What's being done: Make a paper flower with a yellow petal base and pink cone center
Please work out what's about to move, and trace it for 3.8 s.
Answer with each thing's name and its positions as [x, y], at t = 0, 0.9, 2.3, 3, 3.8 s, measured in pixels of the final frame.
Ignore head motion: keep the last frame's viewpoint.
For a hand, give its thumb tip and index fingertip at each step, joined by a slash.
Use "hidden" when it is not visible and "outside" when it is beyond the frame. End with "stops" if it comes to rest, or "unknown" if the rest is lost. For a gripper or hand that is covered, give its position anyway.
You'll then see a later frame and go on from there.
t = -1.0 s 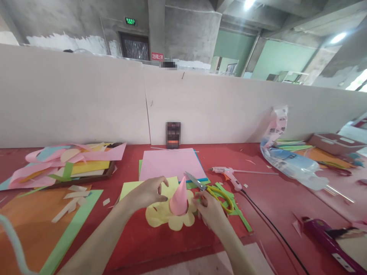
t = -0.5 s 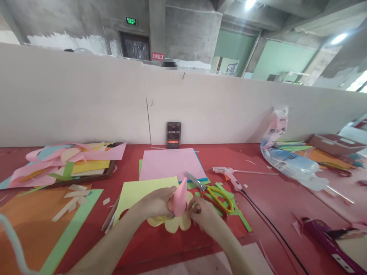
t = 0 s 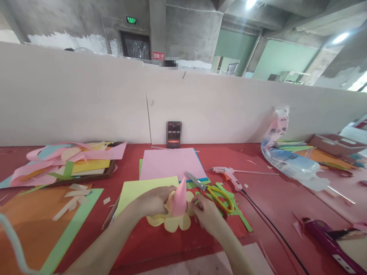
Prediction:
pink paper cone: [180, 199] [177, 200] [200, 198] [167, 241] [167, 241]
yellow paper flower cutout: [178, 215] [178, 215] [176, 223] [178, 251] [178, 251]
yellow paper oval: [155, 219] [155, 219] [155, 219] [165, 199] [176, 211]
left hand: [164, 209]/[178, 197] [185, 183]/[190, 181] [147, 220]/[160, 205] [160, 206]/[165, 203] [176, 211]/[176, 209]
right hand: [193, 203]/[193, 208] [194, 198]/[194, 202] [206, 190]/[208, 186] [197, 191]/[190, 195] [182, 206]/[185, 210]

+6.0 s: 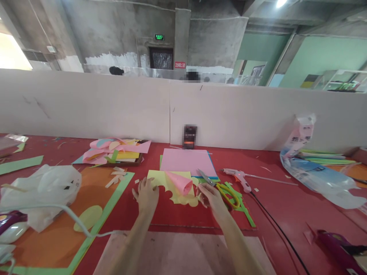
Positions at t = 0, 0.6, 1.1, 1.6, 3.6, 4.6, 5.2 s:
pink paper cone: [181, 183] [181, 183] [181, 183] [181, 183] [181, 183] [181, 183] [187, 176]
scissors with yellow and red handles: [216, 186] [216, 186] [212, 184] [211, 183] [187, 159] [196, 180] [201, 177]
left hand: [154, 185]/[154, 178] [157, 187]/[160, 180] [173, 189]/[174, 176] [172, 192]/[174, 181] [171, 193]/[173, 182] [173, 192]/[176, 183] [180, 174]/[181, 172]
right hand: [199, 185]/[199, 191] [204, 183]/[203, 187] [219, 196]/[220, 188] [217, 192]/[220, 186] [196, 163]/[194, 160] [190, 188]/[194, 187] [191, 185]/[196, 183]

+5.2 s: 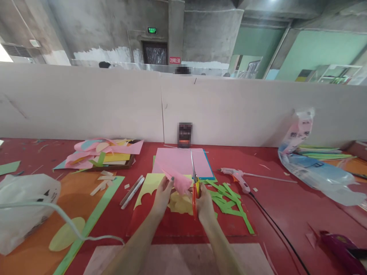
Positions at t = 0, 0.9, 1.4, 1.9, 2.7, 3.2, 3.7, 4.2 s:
right hand: [185, 190]/[190, 187] [186, 191]/[194, 189] [184, 191]/[191, 189] [185, 191]/[191, 191] [186, 191]/[192, 189] [183, 192]/[187, 189] [182, 192]/[187, 202] [177, 196]/[183, 196]

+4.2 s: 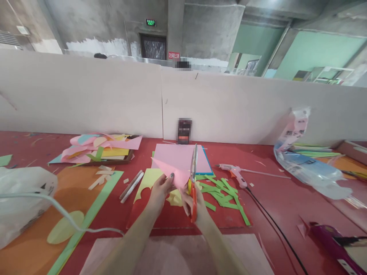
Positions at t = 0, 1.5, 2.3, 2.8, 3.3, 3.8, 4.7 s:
scissors with yellow and red handles: [193, 182] [195, 181] [196, 181] [200, 179] [206, 177] stops
left hand: [174, 175]/[175, 172] [175, 176]/[176, 176] [174, 177]/[176, 178] [178, 177]/[176, 177] [174, 175]/[177, 180] [178, 178]/[178, 174] [175, 176]/[178, 176]
right hand: [178, 190]/[184, 189] [181, 193]/[188, 194] [182, 191]/[188, 196] [187, 184]/[192, 189] [191, 181]/[200, 186] stops

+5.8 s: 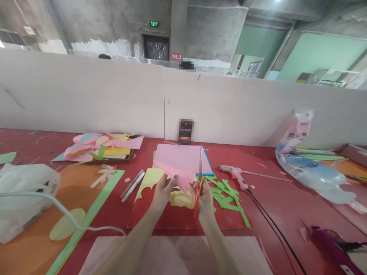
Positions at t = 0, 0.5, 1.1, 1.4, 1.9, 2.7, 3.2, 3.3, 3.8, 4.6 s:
scissors with yellow and red handles: [200, 181] [195, 182] [203, 180] [202, 180] [199, 181] [199, 181] [208, 178] stops
right hand: [187, 185]/[194, 186] [185, 187]/[192, 184] [190, 183]/[198, 187] [190, 183]/[196, 185] [186, 186]/[194, 187] [187, 185]/[195, 188] [192, 181]/[198, 186] [190, 182]/[198, 186] [195, 180]/[202, 185] [191, 182]/[199, 185]

